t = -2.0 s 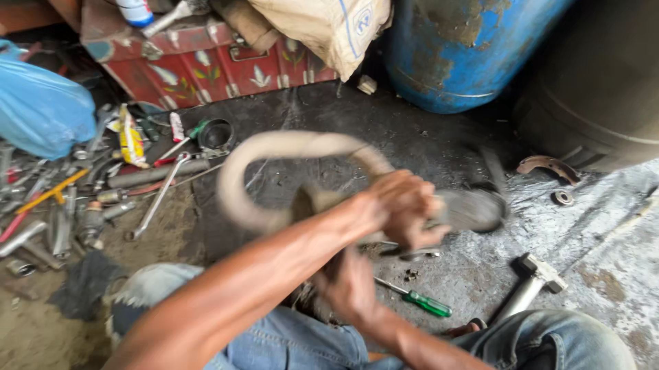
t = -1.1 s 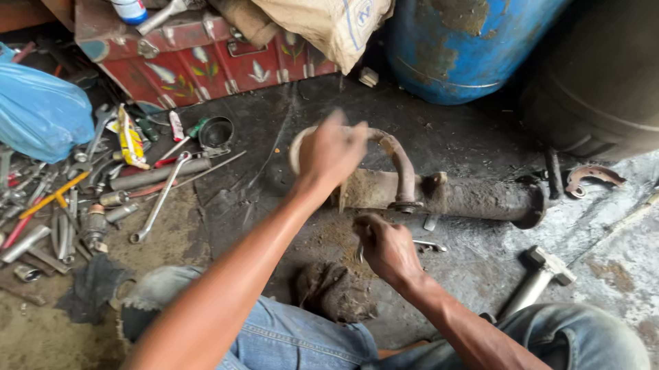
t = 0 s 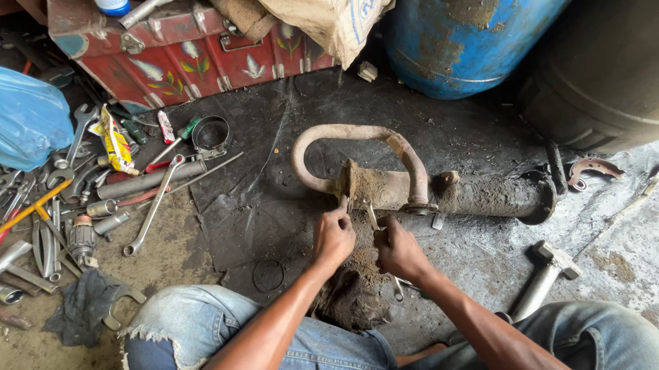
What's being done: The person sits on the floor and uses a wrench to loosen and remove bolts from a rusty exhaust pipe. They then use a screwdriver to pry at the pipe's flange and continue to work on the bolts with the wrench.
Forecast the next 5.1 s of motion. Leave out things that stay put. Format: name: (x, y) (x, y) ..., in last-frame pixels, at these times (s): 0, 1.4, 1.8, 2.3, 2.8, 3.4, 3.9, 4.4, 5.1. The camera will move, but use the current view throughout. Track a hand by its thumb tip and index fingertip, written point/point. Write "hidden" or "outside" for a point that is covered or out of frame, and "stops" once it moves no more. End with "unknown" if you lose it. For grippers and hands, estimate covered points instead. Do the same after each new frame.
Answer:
silver offset ring wrench: (384, 248) (367, 245) (365, 245) (374, 240) (377, 231) (379, 237) (371, 241) (358, 248) (367, 246)
small steel spanner: (343, 209) (342, 208) (347, 207) (331, 216) (341, 211) (345, 213) (347, 223) stops
left hand: (345, 225)/(350, 231) (350, 206)/(347, 201) (347, 207)/(353, 204) (335, 206)/(338, 209) (343, 213)/(343, 204) (347, 211)/(346, 206) (347, 207)/(349, 208) (347, 199)/(349, 200) (345, 218)/(341, 215)
right hand: (379, 234)/(378, 233) (365, 226)/(362, 238) (367, 229)/(357, 237) (368, 216)/(365, 222) (371, 208)/(359, 215) (372, 223)/(360, 217) (368, 224)/(361, 220) (360, 233)/(352, 236) (363, 231)/(360, 228)

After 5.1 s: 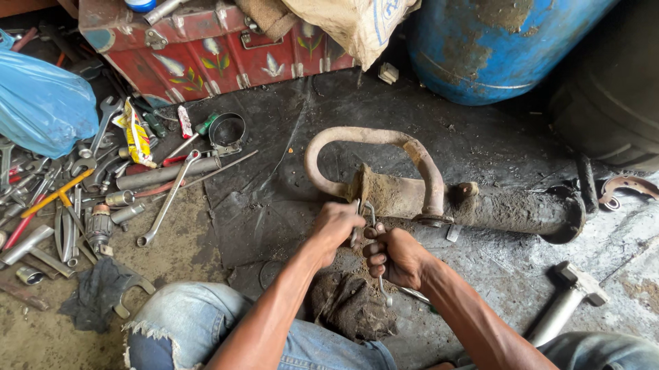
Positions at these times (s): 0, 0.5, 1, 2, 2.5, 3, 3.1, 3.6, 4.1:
silver offset ring wrench: (378, 254) (379, 250) (377, 247) (395, 245) (391, 244) (389, 245) (389, 243) (384, 235) (383, 228)
small steel spanner: (355, 226) (355, 217) (357, 216) (352, 208) (358, 207) (355, 210) (354, 210) (350, 213) (350, 217)
left hand: (357, 224)/(354, 220) (351, 239)/(357, 231) (351, 234)/(359, 223) (352, 221)/(355, 221) (358, 195)/(356, 203) (367, 223)/(367, 230) (364, 227)/(363, 227) (354, 221)/(358, 223) (352, 217)/(362, 227)
right hand: (375, 238)/(372, 235) (378, 233)/(374, 232) (377, 241)/(371, 248) (374, 226)/(373, 237) (368, 232)/(371, 237) (374, 237)/(375, 231) (372, 234)/(375, 230) (372, 218)/(369, 205) (368, 213)/(371, 210)

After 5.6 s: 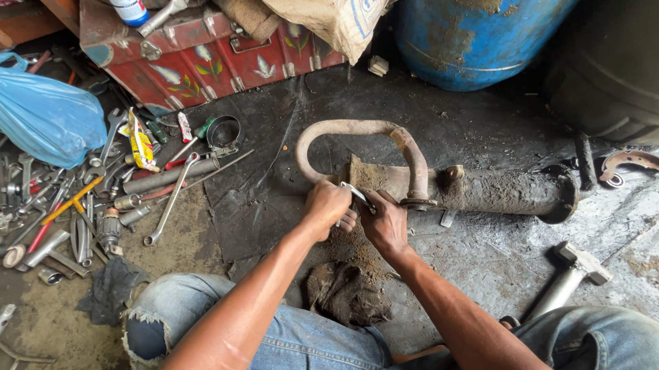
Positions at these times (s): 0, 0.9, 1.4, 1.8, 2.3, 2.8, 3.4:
silver offset ring wrench: (374, 211) (382, 219) (366, 231) (394, 221) (372, 207) (353, 201) (350, 199)
small steel spanner: (340, 219) (342, 201) (349, 206) hidden hidden hidden hidden
left hand: (344, 195)/(351, 202) (348, 212)/(349, 214) (350, 206)/(347, 198) (344, 207)/(347, 192) (347, 206)/(353, 197) stops
right hand: (360, 200)/(363, 197) (365, 210)/(367, 205) (349, 238)/(358, 228) (380, 216)/(384, 227) (366, 205)/(370, 221) (350, 200)/(358, 211) (351, 206)/(355, 208)

